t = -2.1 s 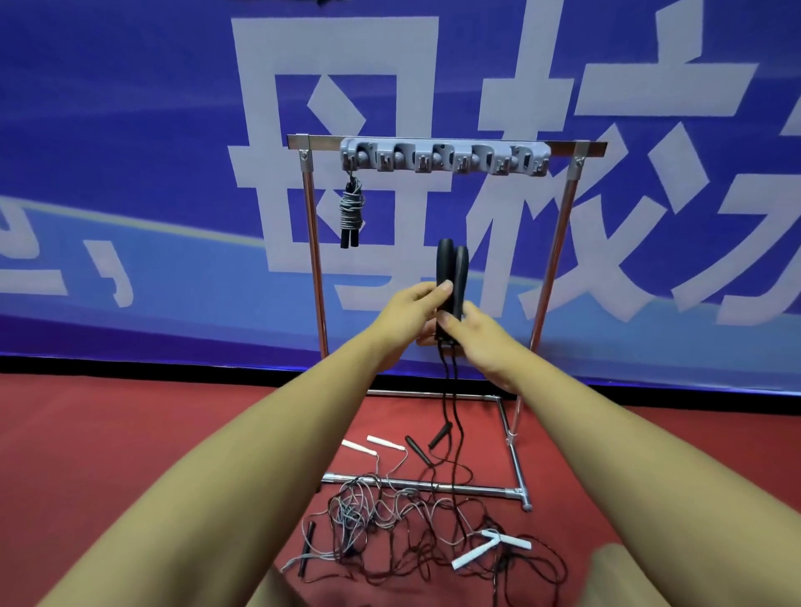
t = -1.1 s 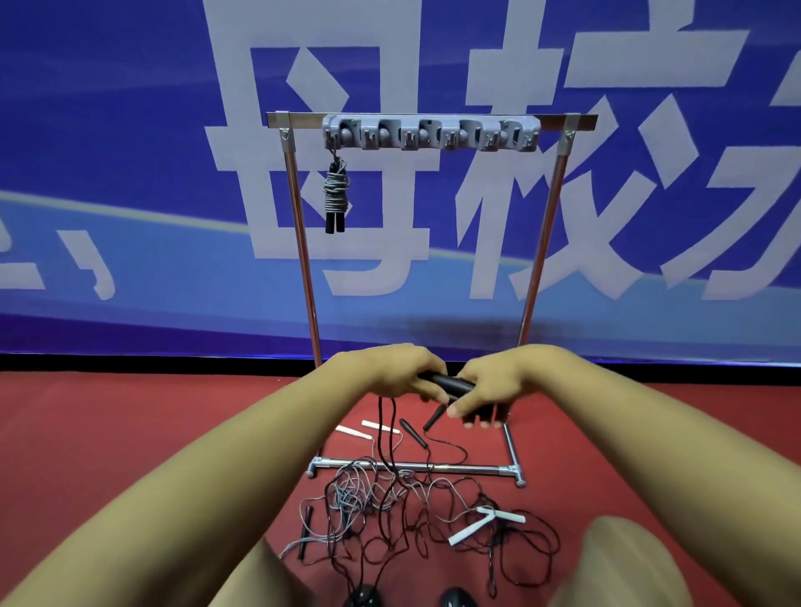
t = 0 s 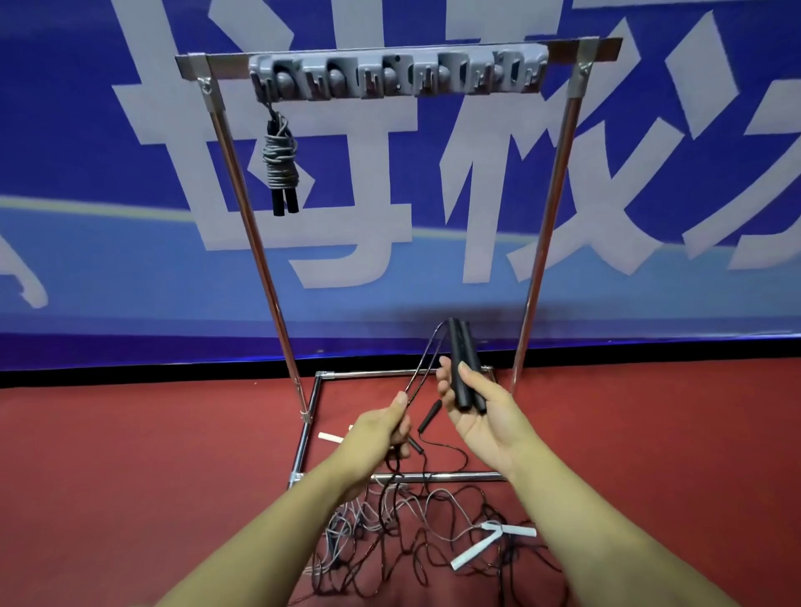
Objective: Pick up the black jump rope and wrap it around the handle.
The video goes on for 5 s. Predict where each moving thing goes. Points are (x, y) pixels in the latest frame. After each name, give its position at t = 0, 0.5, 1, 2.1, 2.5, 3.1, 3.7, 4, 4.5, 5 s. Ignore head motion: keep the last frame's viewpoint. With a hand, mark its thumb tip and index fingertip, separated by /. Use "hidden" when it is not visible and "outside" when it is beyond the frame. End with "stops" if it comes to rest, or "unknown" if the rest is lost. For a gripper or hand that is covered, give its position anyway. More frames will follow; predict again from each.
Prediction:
black jump rope with thick handles: (466, 365) (447, 368) (418, 418) (413, 431) (417, 405) (427, 392) (424, 382) (424, 388) (418, 404) (432, 411)
left hand: (409, 392)/(403, 434) (382, 402)/(385, 431) (400, 456)/(383, 476) (374, 416)/(402, 418) (408, 410)/(407, 399) (429, 413)/(426, 398) (429, 393)/(440, 423) (431, 395)/(433, 437) (418, 422)/(417, 441) (432, 422)/(431, 456)
right hand: (452, 365)/(433, 362) (436, 365)/(422, 364) (417, 442)/(419, 436) (414, 442)/(405, 435) (424, 409)/(414, 404) (440, 388)/(435, 382) (442, 382)/(434, 377) (457, 376)/(439, 384) (429, 433)/(432, 409) (434, 440)/(422, 421)

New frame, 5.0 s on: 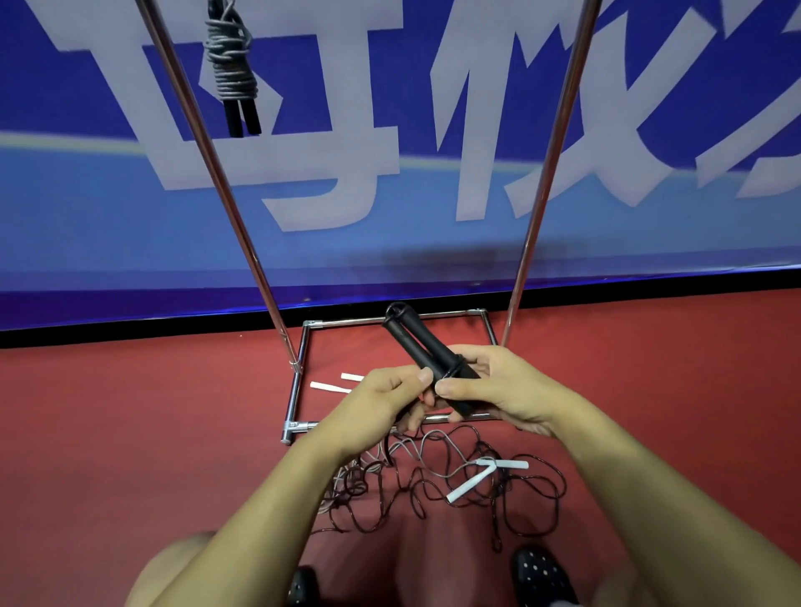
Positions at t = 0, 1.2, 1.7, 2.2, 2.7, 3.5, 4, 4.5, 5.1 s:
black jump rope with thick handles: (432, 357) (418, 360) (433, 374) (431, 357) (458, 333) (427, 362) (440, 380) (469, 346) (440, 357)
left hand: (432, 369)/(432, 405) (406, 360)/(424, 394) (431, 360)/(432, 411) (431, 351)/(421, 415) (413, 353)/(415, 399) (404, 343)/(424, 409) (422, 352)/(416, 422) (427, 383)/(420, 404) (400, 356)/(419, 402)
right hand: (435, 389)/(420, 368) (423, 374)/(413, 363) (422, 402)/(416, 369) (424, 388)/(423, 369) (441, 354)/(445, 345) (424, 368)/(420, 360) (425, 416)/(419, 403) (446, 368)/(446, 358) (436, 362)/(426, 366)

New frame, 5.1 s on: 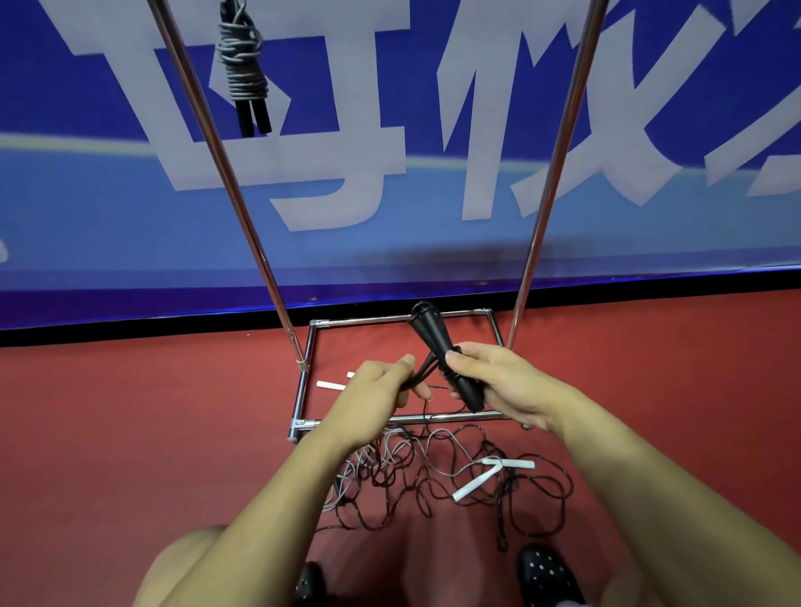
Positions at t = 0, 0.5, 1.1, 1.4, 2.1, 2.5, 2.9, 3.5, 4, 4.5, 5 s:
black jump rope with thick handles: (447, 354) (449, 379) (457, 358) (462, 352) (435, 366) (427, 380) (440, 377) (451, 363) (465, 347) (457, 349) (447, 371)
left hand: (407, 353)/(426, 398) (426, 360)/(423, 406) (419, 368)/(423, 399) (415, 366)/(422, 397) (414, 347)/(437, 399) (417, 346)/(427, 407) (425, 352)/(430, 421) (415, 359)/(428, 405) (417, 376)/(403, 418) (406, 361)/(412, 389) (409, 379)/(426, 402)
right hand: (443, 359)/(433, 363) (428, 404)/(426, 374) (441, 352)/(437, 359) (461, 322)/(430, 353) (425, 369)/(422, 370) (425, 378)/(411, 364) (430, 385)/(414, 374) (437, 367)/(439, 367) (452, 343)/(448, 346) (459, 345)/(441, 351) (434, 389)/(445, 363)

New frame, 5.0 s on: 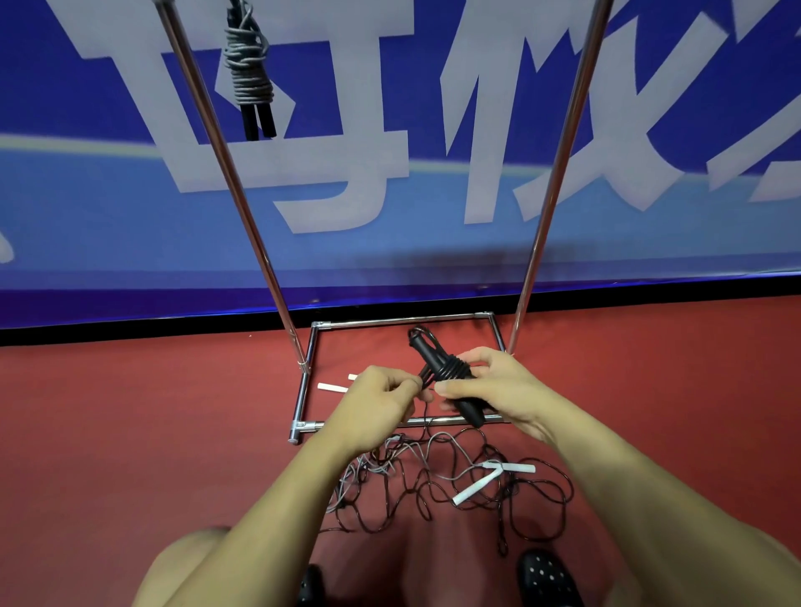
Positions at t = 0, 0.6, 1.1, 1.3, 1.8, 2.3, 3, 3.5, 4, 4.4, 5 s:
black jump rope with thick handles: (448, 374) (455, 373) (477, 354) (465, 357) (462, 377) (469, 371) (464, 365) (462, 380) (469, 378) (500, 347) (509, 346)
left hand: (410, 381)/(427, 405) (412, 374)/(428, 402) (406, 368)/(409, 403) (409, 364)/(411, 400) (413, 354)/(422, 400) (411, 352)/(428, 400) (408, 361)/(419, 390) (418, 366)/(432, 396) (416, 387)/(429, 411) (427, 390)/(439, 443) (409, 361)/(414, 365)
right hand: (435, 392)/(446, 366) (434, 401)/(431, 375) (475, 330)/(451, 354) (465, 349)/(450, 359) (438, 390)/(444, 375) (437, 391)/(443, 375) (456, 351)/(442, 368) (438, 379)/(437, 365) (437, 388)/(442, 372) (468, 346)/(474, 336) (477, 339)/(476, 330)

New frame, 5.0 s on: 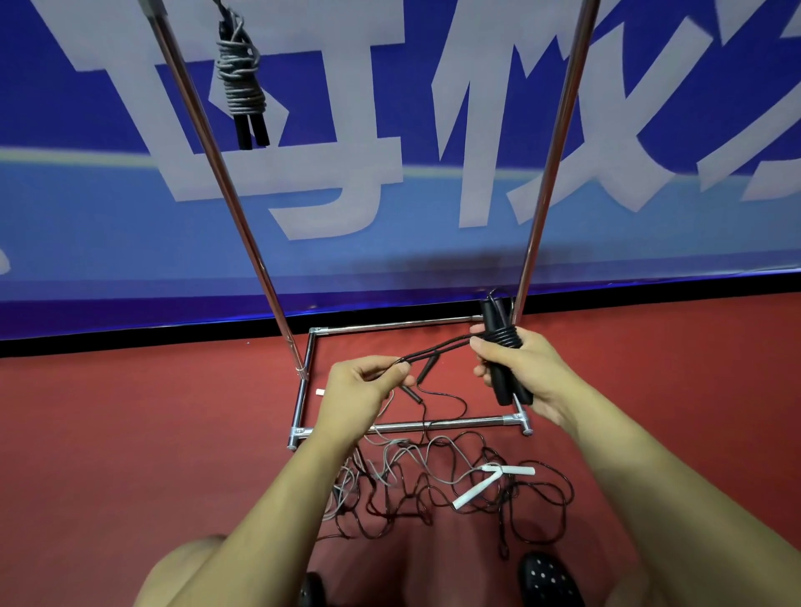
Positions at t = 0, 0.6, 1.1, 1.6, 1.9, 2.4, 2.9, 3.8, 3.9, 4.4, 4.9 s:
black jump rope with thick handles: (503, 349) (471, 361) (469, 378) (478, 376) (469, 375) (456, 385) (458, 392) (483, 362) (484, 361) (507, 342) (505, 351)
left hand: (404, 365)/(409, 370) (396, 348)/(391, 372) (414, 355)/(408, 380) (419, 360)/(414, 385) (410, 354)/(409, 384) (390, 368)/(400, 393) (408, 383)/(421, 403) (430, 373)/(465, 442) (432, 371)/(475, 446) (438, 389)/(462, 401) (393, 346)/(395, 381)
right hand: (471, 342)/(470, 334) (463, 345)/(455, 357) (441, 371)/(457, 358) (441, 376)/(435, 345) (457, 337)/(430, 358) (444, 381)/(435, 367) (430, 400)/(424, 384) (449, 355)/(447, 353) (453, 347)/(449, 349) (482, 322)/(479, 319) (474, 329)/(475, 328)

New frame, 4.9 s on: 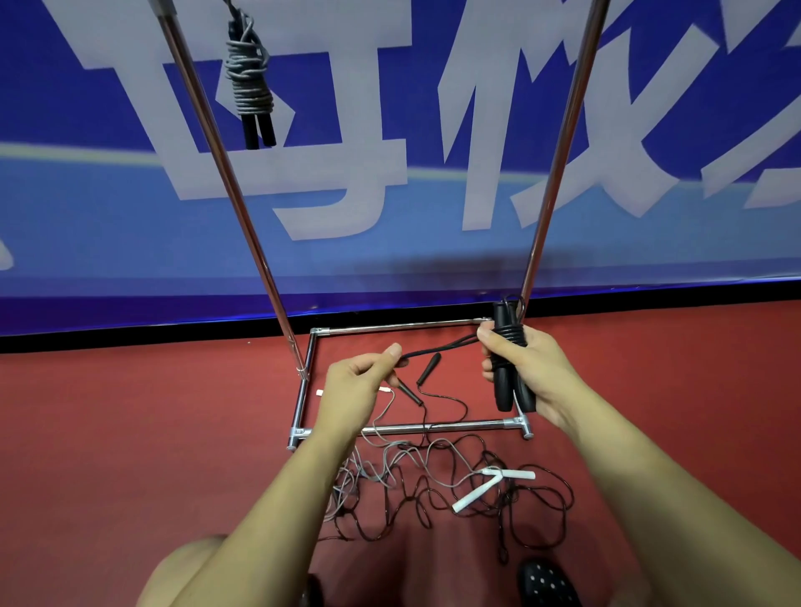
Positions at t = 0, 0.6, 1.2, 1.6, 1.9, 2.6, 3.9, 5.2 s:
black jump rope with thick handles: (509, 354) (489, 363) (487, 376) (483, 380) (489, 376) (470, 383) (461, 411) (499, 372)
left hand: (397, 348)/(399, 383) (384, 355)/(389, 362) (397, 357)/(401, 365) (399, 359)/(403, 368) (402, 360)/(406, 367) (397, 366)/(405, 378) (418, 383)/(431, 380) (398, 358)/(404, 392)
right hand: (479, 332)/(479, 331) (480, 339)/(467, 354) (457, 364)/(462, 355) (451, 360)/(455, 345) (453, 361)/(463, 353) (464, 355)/(449, 368) (427, 388)/(428, 379) (471, 335)/(464, 341)

